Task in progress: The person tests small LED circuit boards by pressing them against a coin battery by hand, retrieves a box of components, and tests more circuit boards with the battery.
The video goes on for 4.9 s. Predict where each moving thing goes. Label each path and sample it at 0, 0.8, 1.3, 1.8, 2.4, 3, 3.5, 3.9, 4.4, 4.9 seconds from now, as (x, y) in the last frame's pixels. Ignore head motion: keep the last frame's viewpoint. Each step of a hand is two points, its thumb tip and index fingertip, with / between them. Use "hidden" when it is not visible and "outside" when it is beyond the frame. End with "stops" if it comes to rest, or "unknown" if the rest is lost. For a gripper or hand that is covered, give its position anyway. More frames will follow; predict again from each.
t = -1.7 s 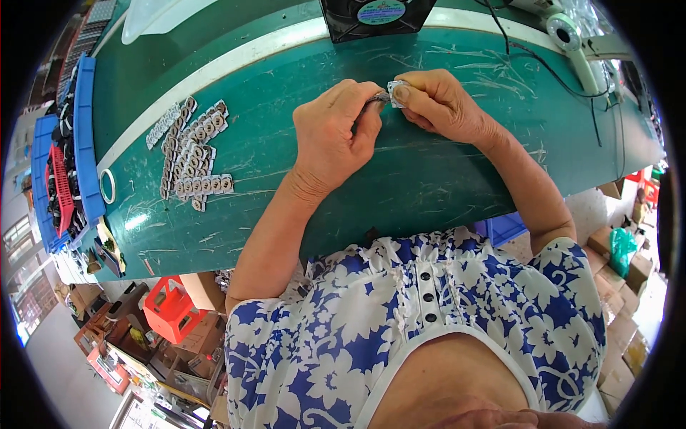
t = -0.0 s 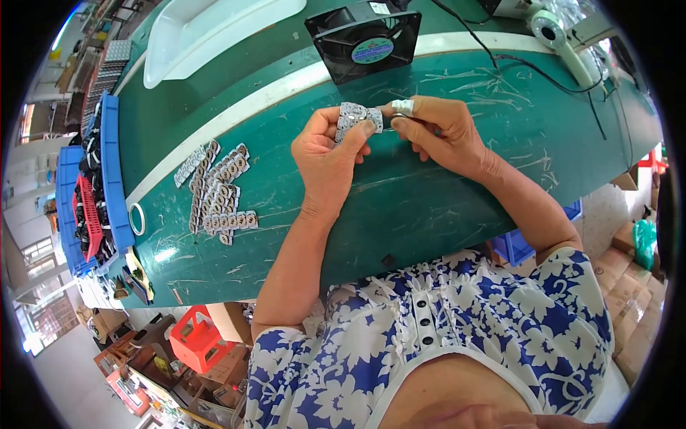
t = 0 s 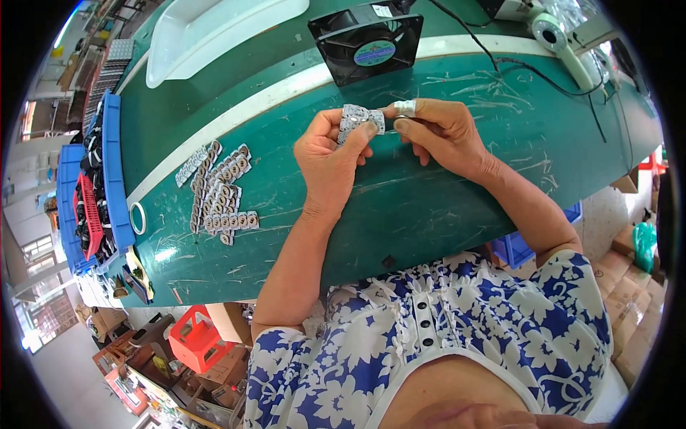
strip of LED circuit boards: (354, 121) (363, 126) (364, 127) (371, 129) (380, 121) (378, 146) (379, 149) (379, 154) (365, 133) (378, 125)
small white LED circuit board: (376, 121) (388, 124) (390, 122) (402, 120) (397, 123) (386, 177) stops
small white LED circuit board: hidden hidden hidden hidden hidden hidden hidden (402, 151) (404, 119) (402, 128)
left hand: (369, 126)/(360, 117) (383, 130)/(373, 121) (386, 130)/(373, 123) (380, 132)/(378, 122) (379, 127)/(378, 119) (388, 148)/(394, 143) (389, 154)/(387, 153) (394, 157)/(392, 159) (383, 138)/(382, 138) (384, 134)/(385, 126)
right hand: (403, 125)/(387, 120) (400, 118)/(387, 89) (394, 122)/(399, 139) (406, 115)/(410, 136) (397, 117)/(405, 139) (405, 137)/(414, 145) (409, 137)/(418, 153) (405, 151)/(418, 146) (409, 107)/(409, 140) (400, 120)/(410, 147)

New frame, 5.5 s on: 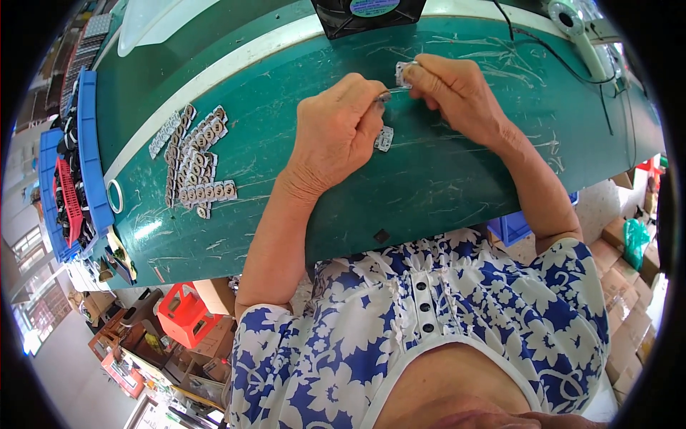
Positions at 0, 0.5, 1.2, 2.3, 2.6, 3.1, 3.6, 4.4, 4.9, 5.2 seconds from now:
strip of LED circuit boards: (382, 98) (373, 101) (371, 82) (391, 95) (380, 104) (374, 81) (380, 88) (391, 101) (393, 101) (397, 105)
small white LED circuit board: (404, 74) (416, 158) stops
small white LED circuit board: hidden hidden (407, 78) (391, 126) stops
small white LED circuit board: hidden hidden hidden hidden hidden (406, 76) (401, 84) (401, 142) stops
left hand: (374, 100)/(382, 92) (383, 107)/(392, 93) (390, 96)/(391, 96) (384, 99)/(386, 92) (396, 111)/(398, 105) (376, 85)/(383, 80) (377, 93)/(380, 81) (394, 106)/(395, 96) (395, 107)/(396, 97) (392, 105)/(401, 98)
right hand: (408, 76)/(418, 97) (407, 97)/(422, 111) (419, 65)/(422, 108) (411, 85)/(423, 102) (407, 107)/(416, 114) (415, 69)/(415, 108) (406, 76)/(415, 112) (409, 98)/(423, 119) (408, 100)/(421, 119) (420, 78)/(438, 122)

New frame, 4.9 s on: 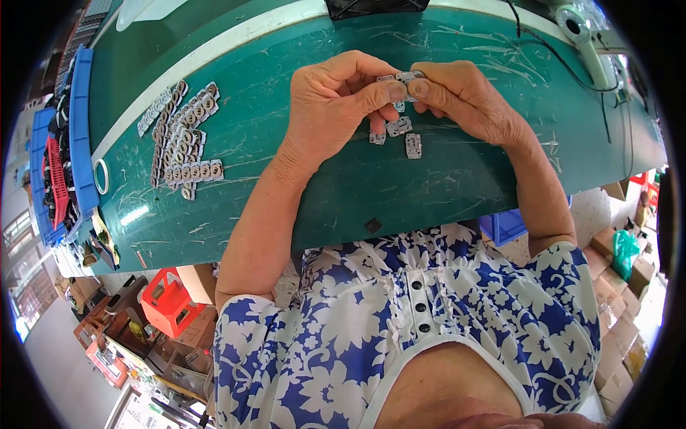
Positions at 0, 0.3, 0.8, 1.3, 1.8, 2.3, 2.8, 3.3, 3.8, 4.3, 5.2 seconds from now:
strip of LED circuit boards: (394, 84) (400, 85) (388, 69) (391, 66) (401, 64) (410, 62) (420, 60) (413, 63) (419, 46) (401, 56) hidden
small white LED circuit board: hidden (420, 73) (405, 69) (408, 69) (407, 94) (406, 117) (405, 137) (405, 137) (405, 137) (405, 137) hidden
left hand: (397, 90)/(398, 79) (394, 85)/(404, 80) (387, 78)/(385, 74) (387, 71)/(386, 69) (396, 73)/(402, 69) (429, 53)/(428, 54) (417, 76)/(411, 64) (400, 62)/(405, 55) (392, 62)/(392, 52) (391, 78)/(385, 65) (235, 279)/(233, 281)
right hand: (411, 82)/(422, 105) (425, 61)/(441, 107) (412, 63)/(428, 102) (415, 61)/(429, 97) (430, 48)/(419, 49) (479, 29)/(453, 33) (434, 49)/(453, 92) (421, 50)/(449, 93) (427, 41)/(445, 82) (407, 66)/(420, 87) (399, 26)/(404, 54)

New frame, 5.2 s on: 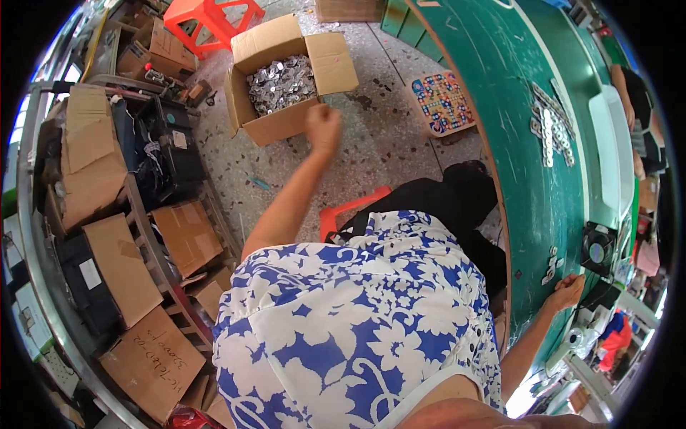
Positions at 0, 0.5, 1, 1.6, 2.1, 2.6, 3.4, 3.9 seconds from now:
open cardboard box of components: (282, 84) (292, 88) (313, 71) (369, 69) (377, 72) (378, 67) (286, 123) (231, 148)
left hand: (338, 113)/(332, 109) (265, 116)/(251, 114) (339, 101)/(335, 100) (394, 114)/(389, 116) (380, 109)/(353, 103) (371, 91)/(366, 93) (231, 148)/(224, 153) (228, 192)/(221, 202)
right hand: (584, 277)/(571, 278) (586, 285)/(574, 284) (585, 281)/(573, 282) (585, 283)/(572, 285) (584, 283)/(571, 286) (586, 280)/(572, 283) (580, 284)/(574, 292) (585, 283)/(573, 285)

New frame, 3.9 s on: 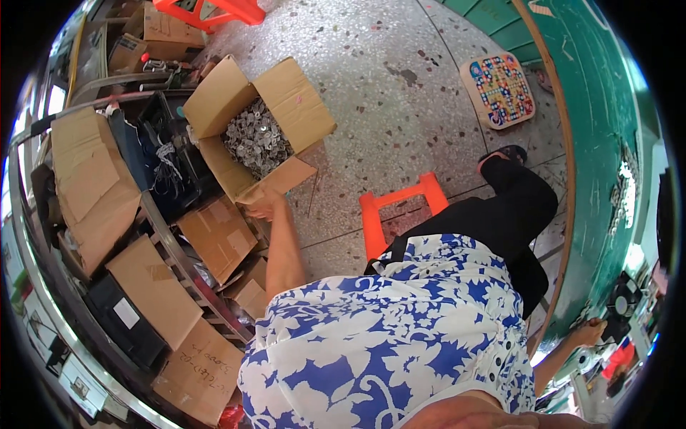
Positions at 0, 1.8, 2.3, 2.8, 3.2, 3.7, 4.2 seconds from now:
open cardboard box of components: (257, 135) (598, 348) stops
strip of LED circuit boards: hidden hidden hidden (592, 322) (589, 344) (601, 327) (601, 328)
left hand: (260, 187)/(253, 197) (610, 279)/(614, 283) (592, 294)/(600, 297) (589, 326)/(592, 319) (589, 348)/(591, 343) (611, 319)/(610, 316) (609, 322)/(610, 320)
right hand: (606, 322)/(596, 319) (600, 328)/(593, 320) (595, 340)/(589, 332) (586, 343)/(579, 337) (584, 357)/(570, 359) (589, 344)/(575, 342) (591, 345)/(577, 342)

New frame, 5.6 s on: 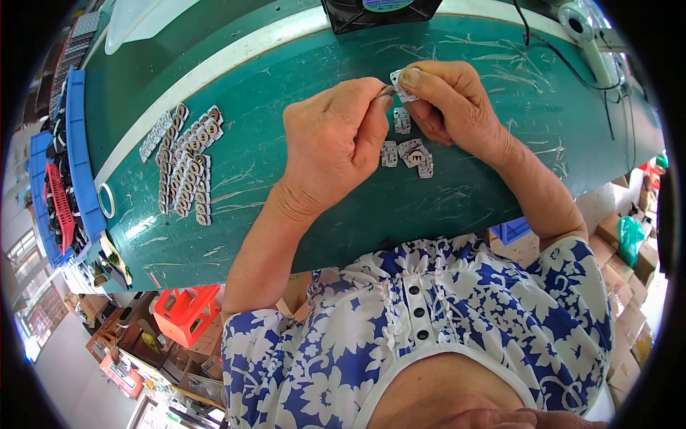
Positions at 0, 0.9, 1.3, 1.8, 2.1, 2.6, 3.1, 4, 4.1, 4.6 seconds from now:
silver coin battery: hidden (407, 106) hidden hidden hidden (413, 85) (403, 107) hidden hidden hidden
strip of LED circuit boards: (385, 91) (365, 121) (379, 119) (374, 76) (384, 93) (378, 100) (376, 115) (392, 98) (393, 97) (392, 91)
small white LED circuit board: (404, 85) (407, 147) stops
small white LED circuit board: hidden hidden (400, 85) (395, 99) (403, 88) (389, 148) stops
left hand: (380, 101)/(382, 95) (392, 124)/(390, 122) (382, 100)/(390, 109) (368, 89)/(371, 78) (375, 106)/(381, 96) (369, 101)/(373, 103) (387, 118)/(393, 112) (386, 109)/(392, 91) (388, 110)/(393, 91) (390, 103)/(390, 90)
right hand: (406, 78)/(420, 116) (402, 122)/(409, 128) (412, 74)/(420, 123) (393, 98)/(406, 129) (405, 83)/(407, 116) (406, 99)/(419, 106) (397, 127)/(409, 127) (416, 71)/(428, 112) (417, 68)/(421, 104) (420, 60)/(432, 103)

